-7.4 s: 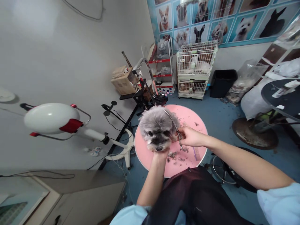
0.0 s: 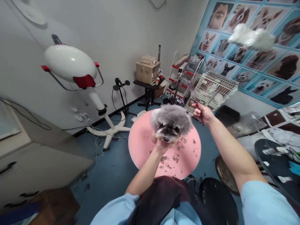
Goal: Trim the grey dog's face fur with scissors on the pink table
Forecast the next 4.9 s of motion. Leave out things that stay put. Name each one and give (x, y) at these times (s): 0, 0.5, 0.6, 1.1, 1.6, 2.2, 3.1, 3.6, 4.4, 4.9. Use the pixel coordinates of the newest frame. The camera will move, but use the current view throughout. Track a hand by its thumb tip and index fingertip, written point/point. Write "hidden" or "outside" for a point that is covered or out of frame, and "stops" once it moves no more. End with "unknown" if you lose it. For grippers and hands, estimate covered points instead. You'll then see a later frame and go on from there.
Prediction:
silver grooming scissors: (197, 108) (190, 143) (197, 131) (189, 125) (188, 119) (194, 120) (199, 119) (202, 121) (200, 118) (197, 115)
purple grooming comb: (193, 94) (178, 157) stops
grey fluffy dog: (171, 122) (171, 118) (171, 118) (170, 117) (170, 118) (173, 117) (175, 117) stops
left hand: (164, 130)/(165, 131) (172, 128)/(170, 125) (173, 127)/(170, 125) (170, 125)/(168, 123) (171, 124)/(169, 122) (178, 127)/(172, 129) (183, 121)/(182, 125) (182, 123)/(180, 126) (183, 122)/(181, 125) (183, 122)/(182, 124)
right hand: (190, 106)/(191, 112) (184, 145)/(188, 148) (189, 141)/(192, 140) (195, 130)/(192, 128) (201, 123)/(198, 123) (209, 122)/(207, 124) (215, 121)/(210, 119) (215, 124)/(211, 121) (214, 122)/(210, 119) (213, 117)/(211, 117)

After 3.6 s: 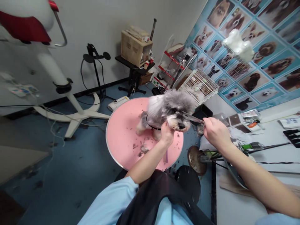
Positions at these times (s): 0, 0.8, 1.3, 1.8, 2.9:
silver grooming scissors: (194, 119) (193, 116) (192, 113) (193, 111) (163, 147)
left hand: (177, 119)/(174, 122) (177, 118)/(174, 121) (177, 118)/(175, 120) (180, 118)/(177, 120) (165, 119)/(160, 121)
right hand: (207, 124)/(203, 120) (206, 121)/(202, 118) (208, 118)/(205, 116) (212, 114)/(209, 118) (161, 155)/(164, 157)

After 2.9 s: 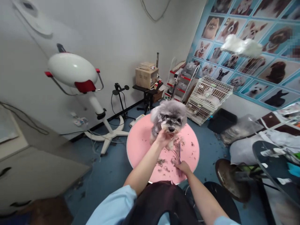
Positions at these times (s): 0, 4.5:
silver grooming scissors: (177, 156) (186, 142)
left hand: (170, 127)/(166, 129) (158, 129)/(159, 132)
right hand: (176, 164)/(179, 167) (190, 149)/(184, 145)

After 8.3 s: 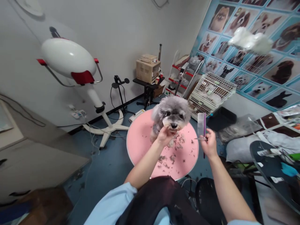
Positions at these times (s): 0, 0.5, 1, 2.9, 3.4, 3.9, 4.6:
silver grooming scissors: (200, 139) (179, 152) (172, 129) (198, 128) hidden hidden (198, 115)
purple grooming comb: (203, 131) (176, 161) (177, 163) (177, 163) hidden hidden hidden
left hand: (172, 124)/(167, 128) (162, 126)/(160, 126) unknown
right hand: (197, 136)/(197, 136) (176, 151)/(180, 156) (178, 138)/(173, 132) (198, 134)/(193, 130) unknown

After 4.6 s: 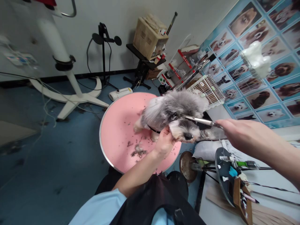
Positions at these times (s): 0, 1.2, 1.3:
right hand: (234, 130)/(219, 128) (236, 125)/(222, 124) (236, 125)/(223, 123)

